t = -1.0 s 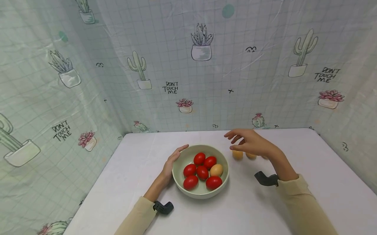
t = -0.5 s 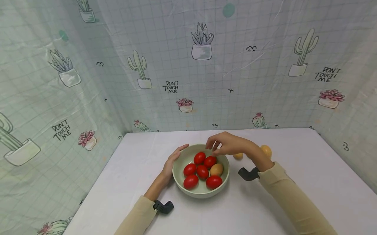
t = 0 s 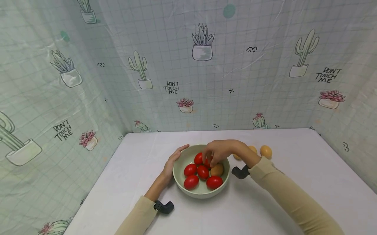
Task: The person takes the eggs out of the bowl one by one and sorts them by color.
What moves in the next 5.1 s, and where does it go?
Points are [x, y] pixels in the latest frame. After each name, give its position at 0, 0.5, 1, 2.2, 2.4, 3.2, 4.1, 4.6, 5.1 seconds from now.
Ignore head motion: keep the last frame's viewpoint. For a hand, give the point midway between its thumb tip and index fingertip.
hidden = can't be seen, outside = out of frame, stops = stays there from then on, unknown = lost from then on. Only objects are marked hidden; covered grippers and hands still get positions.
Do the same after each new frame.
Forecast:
yellow egg: [217, 170] [217, 171] [217, 174] [214, 167] [214, 163] [225, 152] [252, 145] [267, 144] [276, 145]
right hand: [207, 166] [210, 173] [213, 175] [211, 169] [209, 165] [222, 155] [248, 146] [263, 144] [273, 144]

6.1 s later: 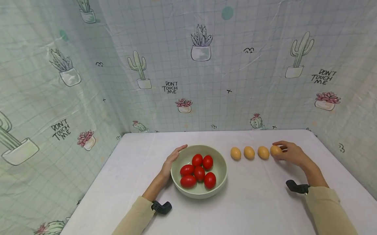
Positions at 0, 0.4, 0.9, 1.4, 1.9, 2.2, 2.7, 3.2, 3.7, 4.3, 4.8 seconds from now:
right hand: [273, 151] [275, 151] [274, 151] [274, 151] [276, 149] [270, 146] [254, 145] [237, 148] [204, 154] [186, 170] [185, 174]

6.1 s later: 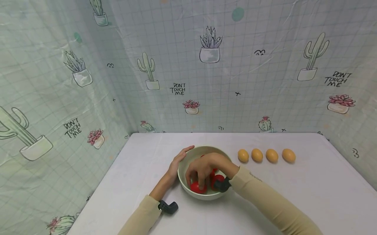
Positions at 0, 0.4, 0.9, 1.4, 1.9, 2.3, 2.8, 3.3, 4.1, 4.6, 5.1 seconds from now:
red egg: [198, 188] [197, 182] [196, 173] [204, 168] [213, 161] [225, 157] [242, 157] [249, 165] [246, 172] stops
right hand: [195, 189] [194, 184] [195, 174] [200, 167] [210, 162] [222, 159] [240, 159] [247, 166] [243, 172] stops

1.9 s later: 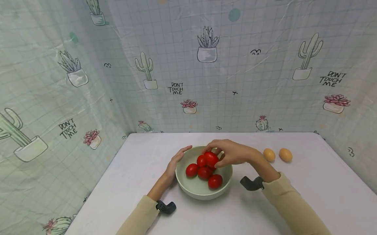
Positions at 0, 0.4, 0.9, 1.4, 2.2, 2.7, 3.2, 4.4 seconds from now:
red egg: [211, 159] [222, 155] [240, 156] [246, 163] [243, 170] stops
right hand: [208, 161] [219, 157] [237, 158] [244, 165] [241, 171] [239, 172] [240, 172] [248, 164]

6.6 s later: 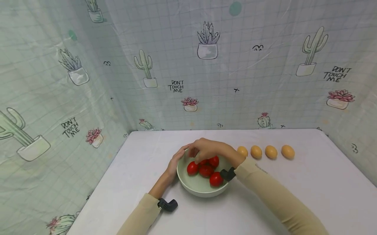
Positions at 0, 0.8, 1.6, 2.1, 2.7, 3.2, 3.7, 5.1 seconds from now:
red egg: [193, 168] [191, 169] [191, 167] [194, 162] [201, 157] [207, 156] [219, 153] [262, 161]
right hand: [191, 160] [189, 169] [190, 168] [193, 164] [196, 158] [204, 158] [215, 155] [259, 162]

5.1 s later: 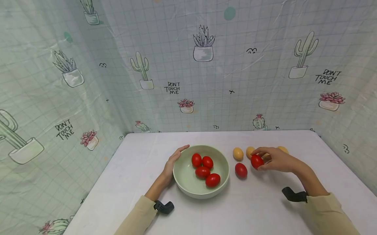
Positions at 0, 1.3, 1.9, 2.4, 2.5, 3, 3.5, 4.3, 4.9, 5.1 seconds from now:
right hand: [254, 163] [256, 170] [257, 168] [257, 160] [256, 159] [240, 154] [212, 150] [193, 157] [191, 163] [191, 165]

